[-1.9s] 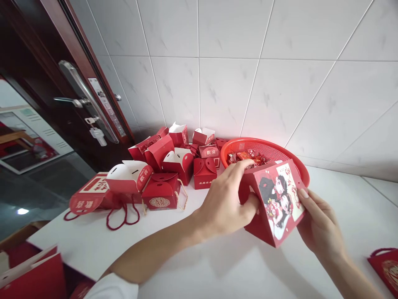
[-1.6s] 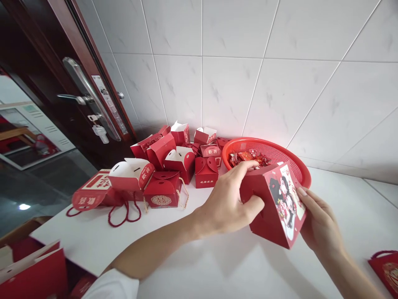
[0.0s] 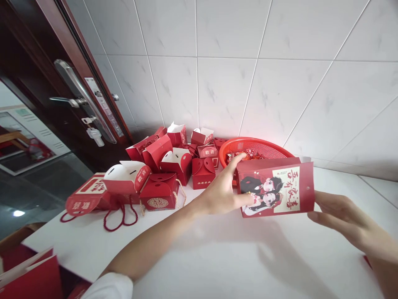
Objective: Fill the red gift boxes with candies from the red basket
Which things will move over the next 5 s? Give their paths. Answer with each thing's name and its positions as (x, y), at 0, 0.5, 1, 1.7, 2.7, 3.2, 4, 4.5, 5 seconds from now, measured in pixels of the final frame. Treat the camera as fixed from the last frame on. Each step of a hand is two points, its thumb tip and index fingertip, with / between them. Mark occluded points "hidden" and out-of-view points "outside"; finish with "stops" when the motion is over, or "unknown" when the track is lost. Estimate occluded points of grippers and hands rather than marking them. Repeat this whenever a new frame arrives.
red gift box with cartoon couple: (275, 189) (265, 218) (258, 231) (244, 226) (247, 232) stops
handful of red wrapped candies: hidden hidden hidden hidden hidden (280, 172) (281, 158) (289, 155) (284, 158)
left hand: (255, 199)/(248, 154) (270, 225)/(273, 221) (248, 226)/(251, 238) (224, 195)/(245, 196) (242, 218)/(258, 224) (255, 174)/(261, 176) (248, 177)/(255, 167) (269, 174)/(270, 174) (265, 161)/(268, 162)
right hand: (300, 216)/(292, 204) (289, 236)/(257, 225) (282, 257)/(256, 255) (272, 235)/(259, 225) (289, 234)/(278, 233) (284, 172)/(279, 168) (280, 158)/(277, 151) (288, 156)/(288, 148) (283, 160)/(279, 152)

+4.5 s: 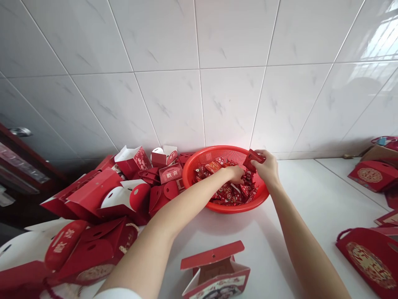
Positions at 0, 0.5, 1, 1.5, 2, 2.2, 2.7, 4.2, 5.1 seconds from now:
handful of red wrapped candies: (254, 159) (250, 163) (239, 167) (232, 162) (229, 161) (229, 160) (228, 160) (241, 158) (241, 159)
left hand: (241, 183)/(242, 182) (234, 171)/(236, 172) (229, 160)/(231, 163) (230, 159)/(228, 159) (224, 155)/(226, 158) (224, 154)/(226, 158) (223, 153)/(222, 164) (221, 181)/(221, 184) (206, 171)/(210, 171)
right hand: (253, 161)/(252, 153) (250, 166)/(245, 158) (229, 168)/(226, 168) (228, 161)/(233, 168) (230, 160)/(231, 162) (231, 159)/(232, 162) (226, 165)/(225, 164) (238, 153)/(242, 155) (238, 161)/(237, 157)

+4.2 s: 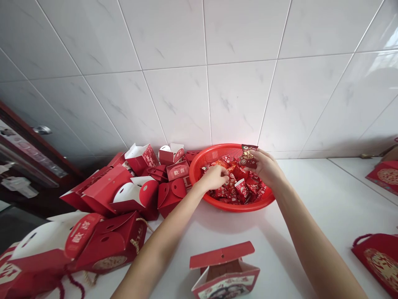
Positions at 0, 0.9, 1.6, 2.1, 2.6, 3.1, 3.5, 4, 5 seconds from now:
left hand: (228, 179)/(228, 182) (213, 169)/(217, 169) (238, 195)/(247, 187) (234, 196)/(226, 185) (233, 180)/(229, 178) (228, 166)/(232, 162) (219, 169)/(221, 165) (228, 168)/(228, 170) (236, 157)/(229, 154)
right hand: (246, 150)/(250, 153) (246, 159)/(245, 155) stops

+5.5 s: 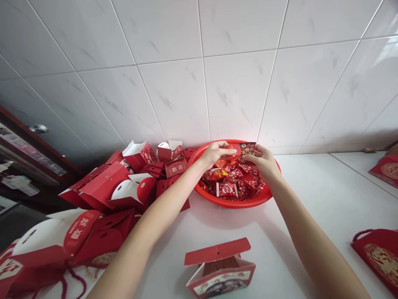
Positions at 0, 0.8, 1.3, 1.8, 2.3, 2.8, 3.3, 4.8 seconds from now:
handful of red wrapped candies: (248, 152) (259, 150) (262, 150) (261, 152) (256, 153) (249, 156) (243, 158) (253, 152)
left hand: (240, 153)/(230, 151) (238, 173)/(232, 168) (241, 166)/(228, 162) (237, 153)/(229, 158) (229, 163)/(225, 156) (225, 164)/(225, 156) (227, 165)/(226, 154) (217, 173)/(212, 175)
right hand: (241, 156)/(244, 150) (244, 149)/(253, 148) (247, 148)/(250, 146) (247, 150)/(251, 148) (240, 154)/(244, 150) (234, 160)/(238, 156) (228, 167)/(237, 157) (238, 154)/(247, 151)

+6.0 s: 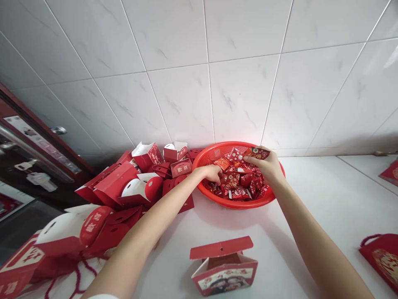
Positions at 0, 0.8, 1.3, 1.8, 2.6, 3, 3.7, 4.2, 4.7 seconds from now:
handful of red wrapped candies: (256, 154) (255, 155) (255, 155) (254, 159) (248, 160) (251, 157) (252, 157) (250, 158) (254, 157)
red and white nougat candy: hidden (218, 185) (223, 173) (227, 168) (226, 169) (223, 161) (225, 163) stops
left hand: (219, 185)/(222, 181) (218, 184)/(222, 181) (223, 171)/(227, 166) (223, 160)/(228, 162) (226, 160)/(226, 163) (223, 162)/(222, 154) (227, 163)/(223, 152) (230, 165)/(227, 163) (226, 158)/(225, 166)
right hand: (241, 156)/(250, 154) (240, 157)/(249, 153) (240, 157)/(249, 154) (242, 157)/(245, 155) (233, 162)/(235, 156) (237, 157)/(240, 154) (237, 156)/(241, 154) (234, 157)/(238, 156) (238, 155)/(243, 155)

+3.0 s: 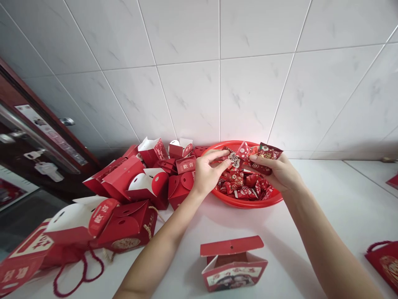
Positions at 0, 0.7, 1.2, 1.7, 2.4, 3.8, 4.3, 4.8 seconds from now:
red gift box with cartoon couple: (233, 265) (233, 265) (233, 265) (233, 265) (233, 265) hidden (234, 274) hidden
handful of red wrapped candies: (262, 157) (264, 157) (262, 157) (266, 157) (262, 157) (293, 285) (254, 227) (258, 245)
red and white nougat candy: (232, 159) (234, 161) (232, 162) (233, 163) (231, 160) outside (235, 278) outside
left hand: (232, 160)/(231, 153) (238, 162)/(232, 150) (241, 163)/(236, 162) (238, 156)/(234, 164) (231, 153)/(228, 164) unknown
right hand: (248, 156)/(250, 153) (248, 154)/(251, 153) (246, 156)/(249, 155) (250, 154)/(254, 154) (243, 158)/(245, 156) outside (240, 253)/(236, 236) (240, 274)/(243, 262)

